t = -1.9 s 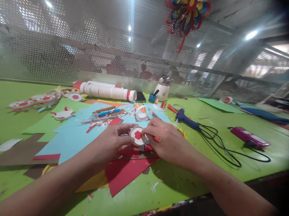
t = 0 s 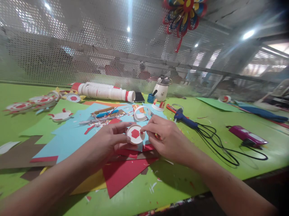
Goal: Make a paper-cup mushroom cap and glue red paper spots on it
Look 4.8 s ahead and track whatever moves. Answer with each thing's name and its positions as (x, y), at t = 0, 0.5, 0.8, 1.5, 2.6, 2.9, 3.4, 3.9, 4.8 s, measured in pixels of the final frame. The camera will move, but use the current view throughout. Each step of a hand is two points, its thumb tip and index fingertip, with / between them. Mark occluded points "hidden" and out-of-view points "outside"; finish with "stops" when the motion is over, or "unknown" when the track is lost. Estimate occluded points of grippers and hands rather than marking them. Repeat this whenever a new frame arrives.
right hand: (147, 132)/(141, 136) (148, 133)/(142, 137) (149, 133)/(141, 137) (150, 133)/(141, 136) (151, 136)/(141, 138) (150, 137)/(141, 140) (152, 133)/(142, 135) (149, 137)/(140, 138) (144, 123)/(143, 126)

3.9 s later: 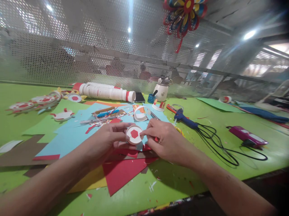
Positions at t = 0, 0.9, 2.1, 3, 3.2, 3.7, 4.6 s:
right hand: (149, 137)/(140, 137) (144, 123)/(144, 126) (141, 137)/(137, 121) (141, 140)/(136, 123) (141, 141)/(135, 123) (142, 134)/(137, 120) (143, 120)/(140, 122)

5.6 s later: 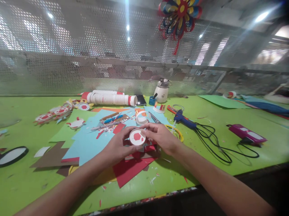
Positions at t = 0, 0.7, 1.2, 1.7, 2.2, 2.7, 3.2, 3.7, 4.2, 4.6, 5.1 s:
blue hot glue gun: (182, 119) (182, 119) (182, 119) (182, 118) (181, 117) (191, 103) (163, 129) (162, 134) (161, 135) stops
left hand: (143, 146)/(140, 131) (142, 146)/(139, 130) (142, 143)/(139, 132) (141, 142)/(139, 131) (141, 142)/(139, 131) (139, 142)/(137, 131) (138, 144)/(138, 136) (137, 145)/(139, 138) (136, 147)/(141, 141) stops

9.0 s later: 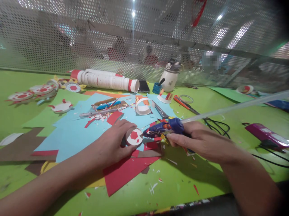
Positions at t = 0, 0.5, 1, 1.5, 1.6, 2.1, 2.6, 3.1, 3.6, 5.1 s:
blue hot glue gun: (164, 128) (164, 127) (164, 127) (165, 129) (165, 130) (186, 105) (174, 116) (176, 124) stops
left hand: (136, 143)/(139, 136) (135, 144)/(140, 136) (135, 143)/(139, 136) (135, 143)/(140, 135) (135, 144)/(140, 135) (136, 144)/(139, 127) (137, 145)/(138, 129) (139, 146)/(136, 130) (138, 148)/(136, 135) (136, 148)/(136, 136)
right hand: (166, 136)/(174, 146) (165, 136)/(173, 146) (166, 135)/(173, 145) (166, 139)/(169, 146) (168, 140)/(167, 144) (178, 115)/(178, 110) (177, 122)/(175, 117) (160, 123)/(157, 126) (136, 136)/(139, 140) (136, 136)/(133, 140)

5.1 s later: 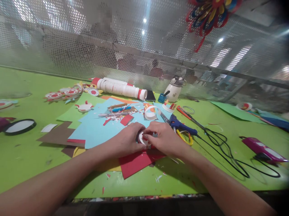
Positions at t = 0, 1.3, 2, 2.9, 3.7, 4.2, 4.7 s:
left hand: (146, 145)/(145, 136) (148, 145)/(146, 134) (147, 144)/(145, 135) (147, 132)/(148, 134) (148, 134)/(148, 139) (147, 134)/(148, 139) (146, 139)/(148, 125)
right hand: (146, 135)/(143, 138) (155, 136)/(153, 139) (153, 135)/(154, 138) (151, 134)/(151, 137) (150, 137)/(151, 140) (149, 137)/(151, 141) (153, 135)/(152, 138)

